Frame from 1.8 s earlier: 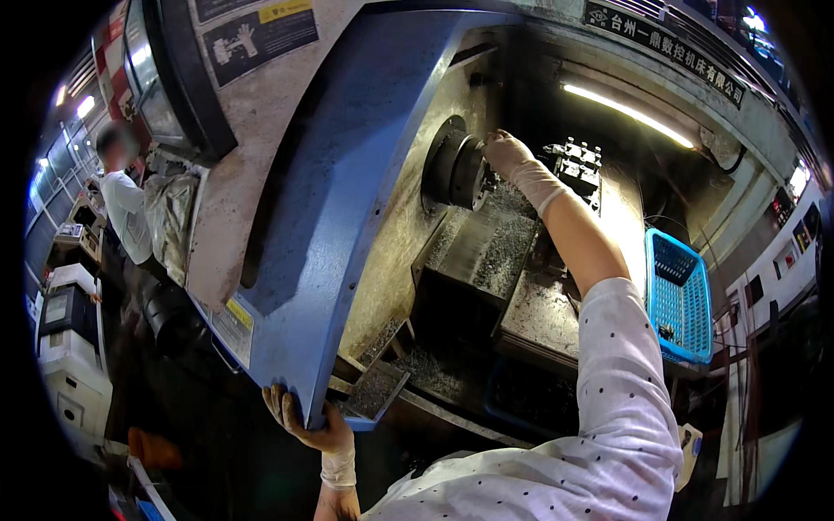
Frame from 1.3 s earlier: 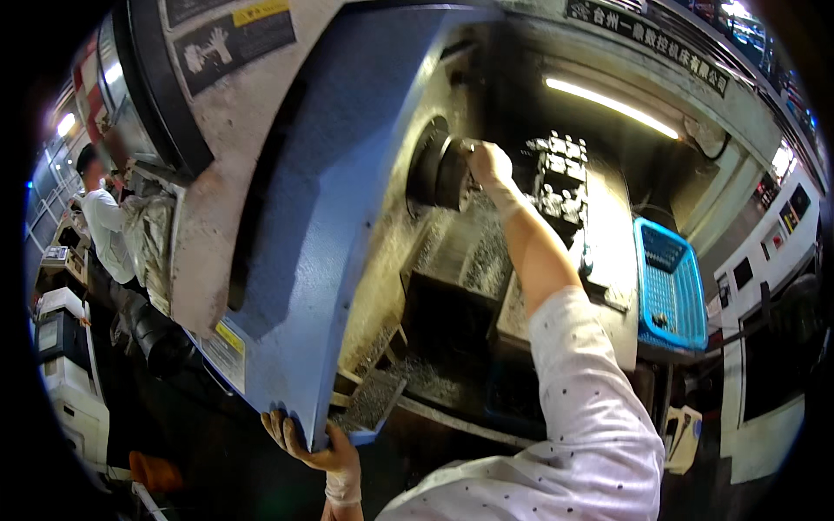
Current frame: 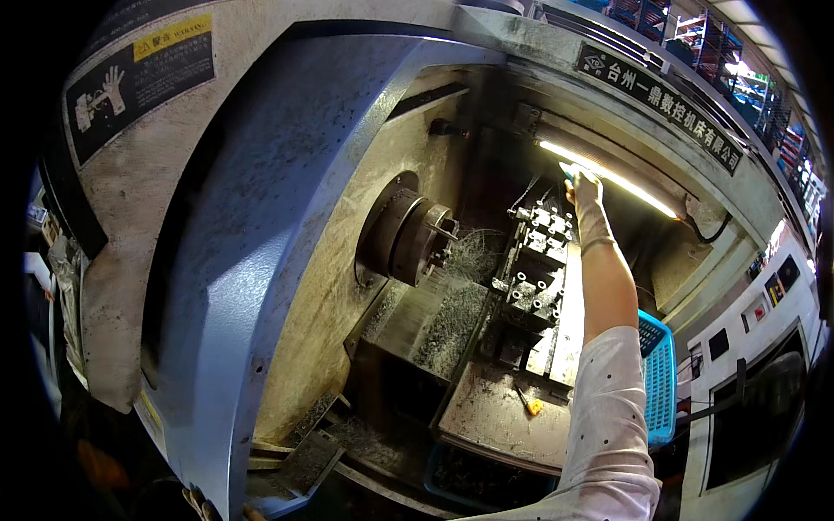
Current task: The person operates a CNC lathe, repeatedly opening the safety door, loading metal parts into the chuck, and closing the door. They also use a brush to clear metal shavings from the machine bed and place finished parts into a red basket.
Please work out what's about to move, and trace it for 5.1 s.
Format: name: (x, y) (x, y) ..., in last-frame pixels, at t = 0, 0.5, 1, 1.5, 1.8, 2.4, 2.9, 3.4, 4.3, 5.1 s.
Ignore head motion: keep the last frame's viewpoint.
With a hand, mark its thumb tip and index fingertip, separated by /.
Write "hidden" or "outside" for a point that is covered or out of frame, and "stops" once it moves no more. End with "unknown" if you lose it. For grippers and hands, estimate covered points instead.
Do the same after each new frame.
blue sliding lathe door: (241, 260) (241, 260) (241, 260) (241, 260) (241, 260) (370, 338) (342, 351) hidden hidden hidden
teal-handled pliers: (571, 175) (558, 172) (542, 168) (559, 357) (563, 371) hidden hidden hidden hidden hidden
right hand: (577, 170)/(570, 174) (536, 198)/(536, 196) (551, 183)/(548, 179) (545, 368)/(559, 344) (333, 493)/(324, 459) (398, 520)/(405, 500) (291, 490)/(295, 479) unknown

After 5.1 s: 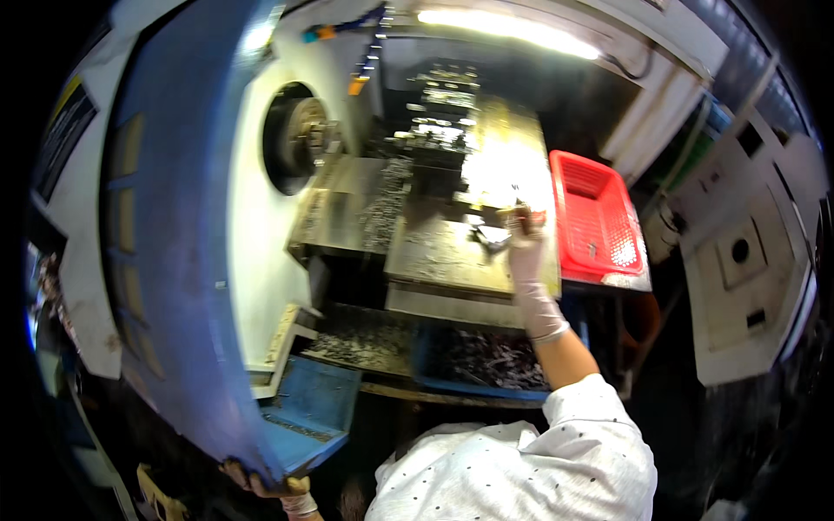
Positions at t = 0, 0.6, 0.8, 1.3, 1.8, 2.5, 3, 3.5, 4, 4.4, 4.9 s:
machined metal stem part: (517, 202) (609, 251) stops
air blow gun with green trigger: hidden (586, 368) (591, 372) (403, 239) (360, 199) (319, 191) (606, 334) hidden hidden hidden hidden
metal stem blank: hidden hidden hidden hidden hidden hidden hidden hidden (533, 346) (357, 171) (348, 138)
left hand: (287, 481)/(245, 473) (244, 438)/(207, 450) (244, 438)/(207, 449) (265, 436)/(227, 451) (287, 441)/(255, 453) (283, 442)/(254, 454) (265, 437)/(228, 454) (250, 438)/(211, 454) (259, 448)/(219, 467) (275, 442)/(233, 458) (295, 457)/(264, 468)
right hand: (505, 214)/(510, 197) (588, 363)/(589, 361) (593, 361)/(594, 359) (391, 241)/(379, 253) (350, 185)/(355, 182) (321, 183)/(320, 192) (573, 328)/(566, 320) (528, 349)/(526, 340) (526, 350)/(523, 352) (357, 191)/(355, 188) (342, 152)/(355, 136)

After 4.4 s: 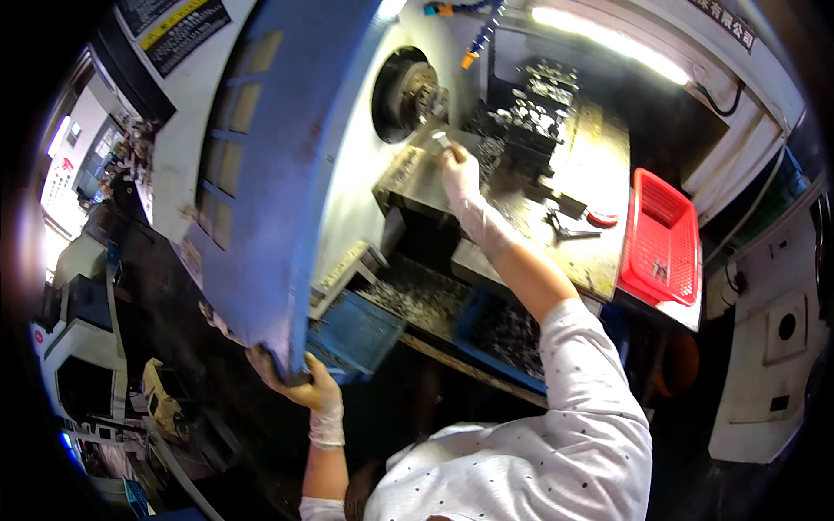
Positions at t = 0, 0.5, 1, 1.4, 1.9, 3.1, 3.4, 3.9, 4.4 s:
metal stem blank: (443, 141) (440, 113) (442, 115) (443, 116) (440, 115) (443, 106) (444, 106) hidden hidden
left hand: (301, 356)/(257, 357) (315, 378)/(281, 376) (320, 377)/(286, 373) (310, 374)/(277, 374) (303, 374)/(268, 374) (334, 382)/(283, 378) (307, 423)/(261, 393) (172, 323)/(156, 307) (141, 196)/(129, 178)
right hand: (440, 158)/(439, 156) (432, 124)/(446, 113) (437, 118)/(443, 112) (438, 119)/(441, 119) (447, 119)/(433, 122) (419, 129)/(446, 104) (417, 128)/(444, 107) (424, 133)/(440, 110) (458, 136)/(470, 115)

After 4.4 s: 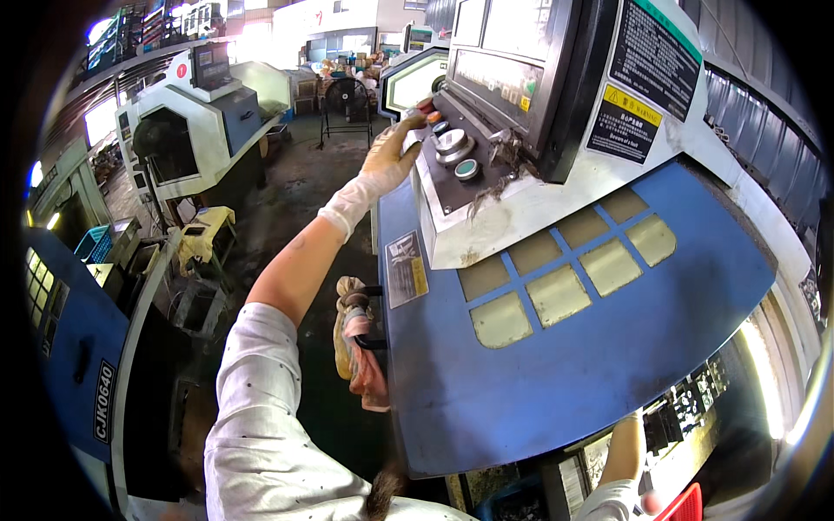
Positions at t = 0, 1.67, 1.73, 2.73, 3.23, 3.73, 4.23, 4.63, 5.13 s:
machined round metal fitting: hidden hidden hidden hidden hidden hidden (450, 95) (450, 95) (467, 106)
left hand: (415, 144)/(423, 117) (484, 199)/(466, 149) (482, 221)/(473, 184) (219, 318)/(219, 326) (223, 265)/(224, 272) (306, 167)/(306, 168) (375, 101)/(373, 91) (379, 99)/(375, 91) (383, 100)/(379, 92)
right hand: (631, 367)/(649, 358) outside (388, 505)/(392, 498) (328, 279)/(335, 281) (322, 109)/(309, 116) (371, 146)/(364, 145) (395, 114)/(393, 115) (460, 116)/(457, 119) (481, 114)/(484, 121)

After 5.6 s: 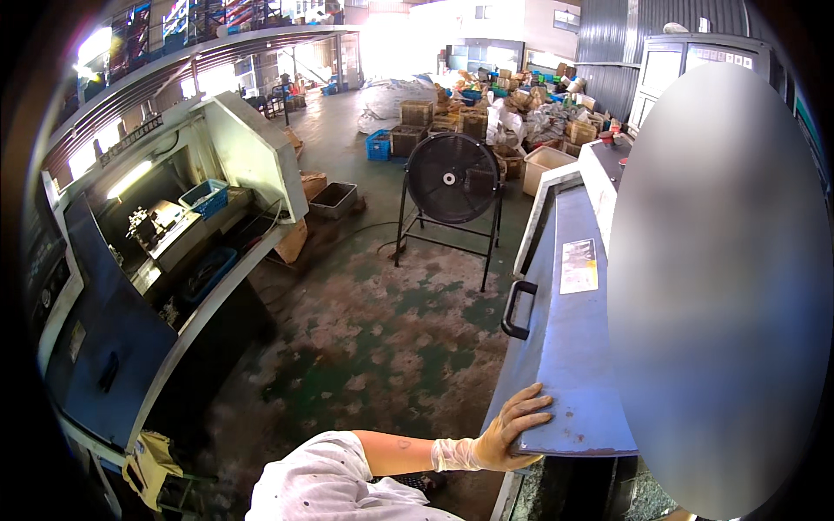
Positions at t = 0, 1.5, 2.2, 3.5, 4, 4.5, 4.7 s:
air blow gun with green trigger: hidden outside (699, 483) hidden hidden hidden hidden
left hand: (545, 450)/(549, 412) (516, 379)/(513, 344) (525, 416)/(536, 383) (525, 398)/(526, 367) (510, 393)/(521, 356) (517, 392)/(526, 352) (516, 380)/(520, 342)
right hand: (726, 441)/(722, 437) outside (703, 486)/(692, 475) unknown

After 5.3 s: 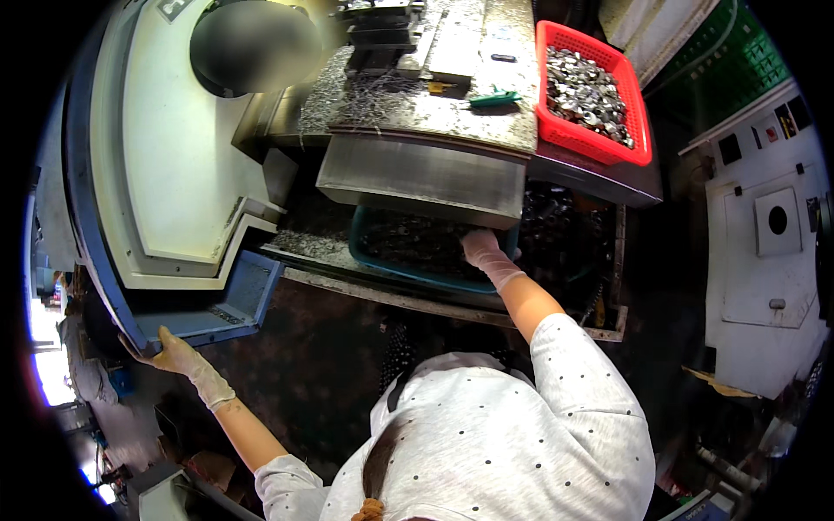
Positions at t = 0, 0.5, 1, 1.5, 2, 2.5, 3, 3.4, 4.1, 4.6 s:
round metal fitting blank: hidden hidden hidden (272, 103) (316, 21) (323, 21) (329, 27) (296, 20) hidden hidden
left hand: (157, 329)/(123, 337) (160, 327)/(125, 338) (169, 332)/(131, 341) (176, 335)/(138, 342) (182, 332)/(147, 341) (78, 287)/(60, 286) unknown
right hand: (471, 250)/(471, 244) (466, 255)/(465, 254) (485, 251)/(487, 251) (288, 113)/(281, 103) (299, 33)/(331, 12) (303, 15)/(330, 15) (301, 22)/(325, 22) (289, 44)/(307, 38) (338, 348)/(337, 348) (247, 483)/(250, 484)

